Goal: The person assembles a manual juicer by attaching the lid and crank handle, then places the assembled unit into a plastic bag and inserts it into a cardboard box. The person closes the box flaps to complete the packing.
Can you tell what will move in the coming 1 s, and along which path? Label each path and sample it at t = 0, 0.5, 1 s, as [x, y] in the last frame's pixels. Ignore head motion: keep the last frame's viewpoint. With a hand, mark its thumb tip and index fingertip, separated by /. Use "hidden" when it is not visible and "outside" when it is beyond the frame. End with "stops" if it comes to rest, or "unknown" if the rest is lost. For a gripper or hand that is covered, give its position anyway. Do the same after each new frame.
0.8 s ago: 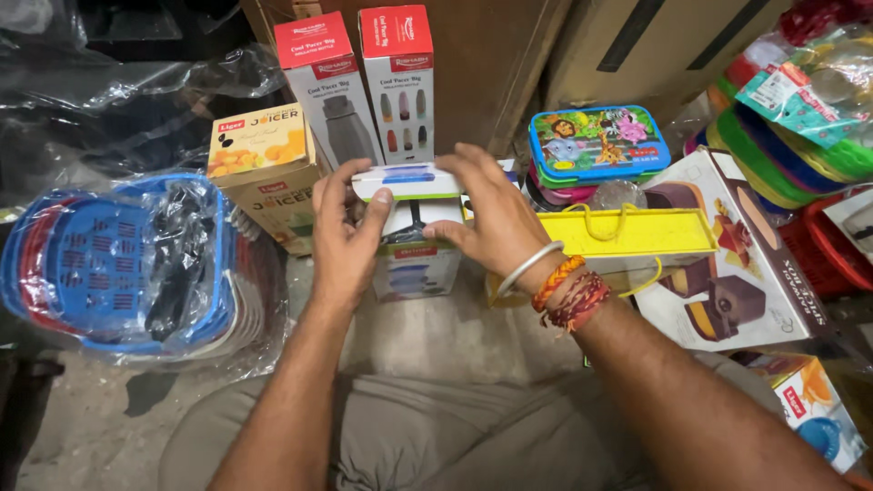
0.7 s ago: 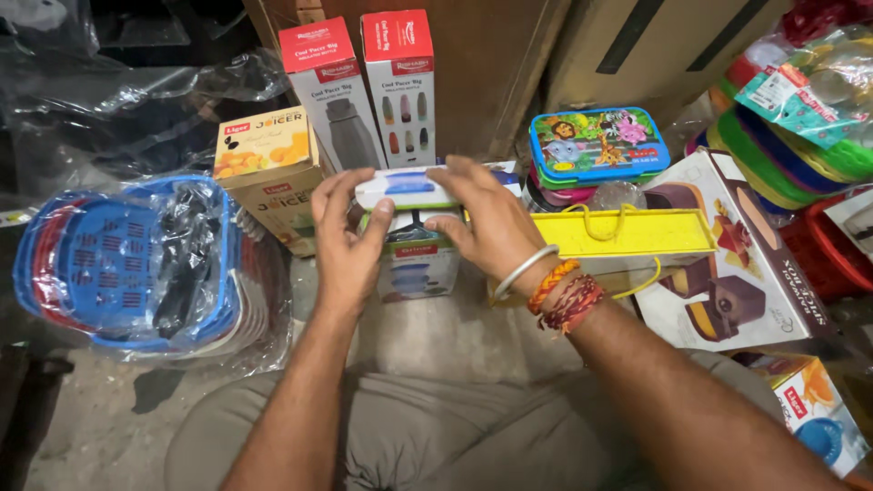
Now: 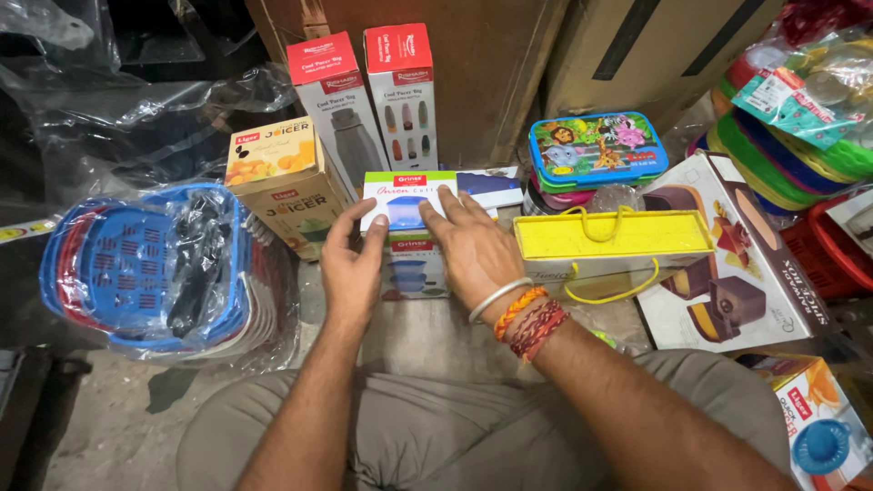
right hand: [453, 240]/[425, 201] [427, 264]/[429, 218] [425, 269]/[424, 206]

